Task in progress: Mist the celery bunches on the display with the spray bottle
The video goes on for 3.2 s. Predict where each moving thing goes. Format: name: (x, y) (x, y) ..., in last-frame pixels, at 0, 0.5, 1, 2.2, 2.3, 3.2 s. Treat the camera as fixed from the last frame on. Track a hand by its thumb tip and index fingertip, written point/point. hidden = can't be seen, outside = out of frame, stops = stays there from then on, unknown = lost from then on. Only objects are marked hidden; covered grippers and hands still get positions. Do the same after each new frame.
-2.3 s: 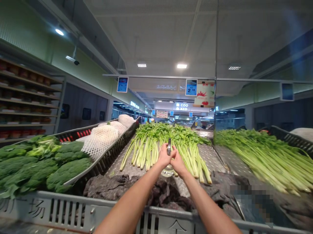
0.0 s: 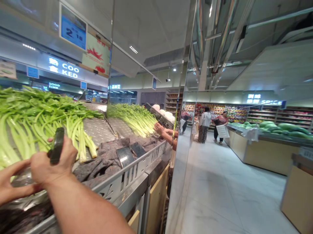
clear spray bottle with black nozzle: hidden (48, 168) (36, 180) (25, 187) (14, 193) outside

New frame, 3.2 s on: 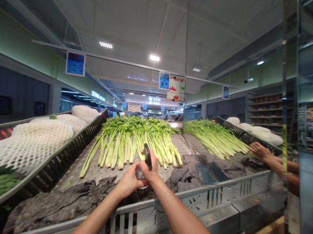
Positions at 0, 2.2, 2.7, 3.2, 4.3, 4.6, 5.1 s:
clear spray bottle with black nozzle: (143, 170) hidden hidden (175, 178) (167, 173) stops

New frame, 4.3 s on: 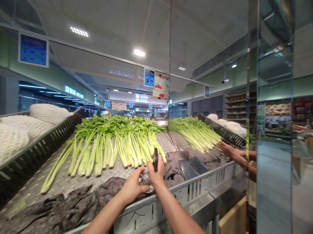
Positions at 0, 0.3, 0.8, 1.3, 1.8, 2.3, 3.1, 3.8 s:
clear spray bottle with black nozzle: (149, 175) (149, 177) (149, 178) (146, 176) (144, 174) (143, 175) stops
left hand: (146, 188)/(146, 171) (146, 189)/(146, 171) (146, 191)/(145, 171) (145, 189)/(144, 168) (144, 187)/(141, 168) (144, 188)/(142, 169) (142, 186)/(139, 169) (143, 187)/(138, 172)
right hand: (152, 164)/(152, 157) (152, 165)/(152, 159) (152, 165)/(152, 160) (149, 165)/(151, 155) (146, 165)/(147, 156) (146, 166)/(148, 156) (142, 163)/(143, 156) (143, 164)/(144, 156)

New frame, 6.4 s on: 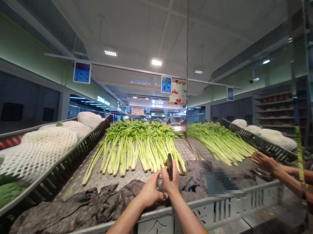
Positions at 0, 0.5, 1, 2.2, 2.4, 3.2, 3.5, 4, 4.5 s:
clear spray bottle with black nozzle: (163, 179) (161, 179) (160, 180) (160, 182) (160, 182) (158, 178) (149, 173) (118, 181) (133, 177)
left hand: (162, 198)/(163, 173) (161, 194)/(159, 172) (160, 194)/(160, 173) (161, 197)/(158, 176) (161, 196)/(158, 176) (159, 190)/(156, 172) (150, 185)/(146, 168) (121, 198)/(115, 173) outside
right hand: (166, 169)/(166, 163) (164, 170)/(165, 160) (164, 171)/(164, 160) (162, 171)/(163, 162) (162, 171)/(162, 162) (161, 168)/(161, 158) (151, 161)/(151, 154) (119, 163)/(120, 160) (132, 160)/(135, 155)

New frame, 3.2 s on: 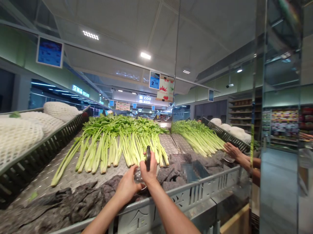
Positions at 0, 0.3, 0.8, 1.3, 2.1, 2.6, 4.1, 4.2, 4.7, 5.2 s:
clear spray bottle with black nozzle: (141, 172) (132, 169) (97, 179) (115, 174) (92, 182) (104, 177) (114, 171) stops
left hand: (141, 184)/(139, 167) (133, 180)/(129, 164) (100, 196)/(93, 171) unknown
right hand: (145, 162)/(145, 153) (134, 156)/(135, 149) (99, 160)/(100, 156) (114, 157)/(118, 152) (92, 165)/(92, 161) (107, 160)/(110, 153) (115, 157)/(120, 150) stops

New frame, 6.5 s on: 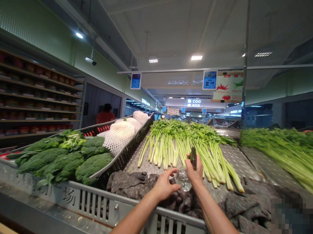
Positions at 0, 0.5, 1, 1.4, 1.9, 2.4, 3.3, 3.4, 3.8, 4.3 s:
clear spray bottle with black nozzle: (185, 175) (188, 176) (200, 179) (205, 180) (207, 179) (204, 176) (210, 180) (212, 182) (196, 172) (165, 173)
left hand: (180, 188)/(178, 171) (179, 188)/(178, 171) (198, 194)/(190, 171) (204, 192)/(198, 173) (205, 191)/(200, 172) (206, 191)/(197, 171) (209, 194)/(202, 175) (210, 196)/(203, 176) (197, 189)/(188, 167) (166, 189)/(161, 167)
right hand: (187, 159)/(189, 155) (191, 159)/(193, 155) (204, 165)/(206, 160) (208, 166)/(210, 161) (209, 164)/(211, 160) (207, 161)/(211, 157) (212, 162)/(214, 160) (213, 163)/(214, 161) (198, 155)/(200, 151) (165, 156)/(165, 153)

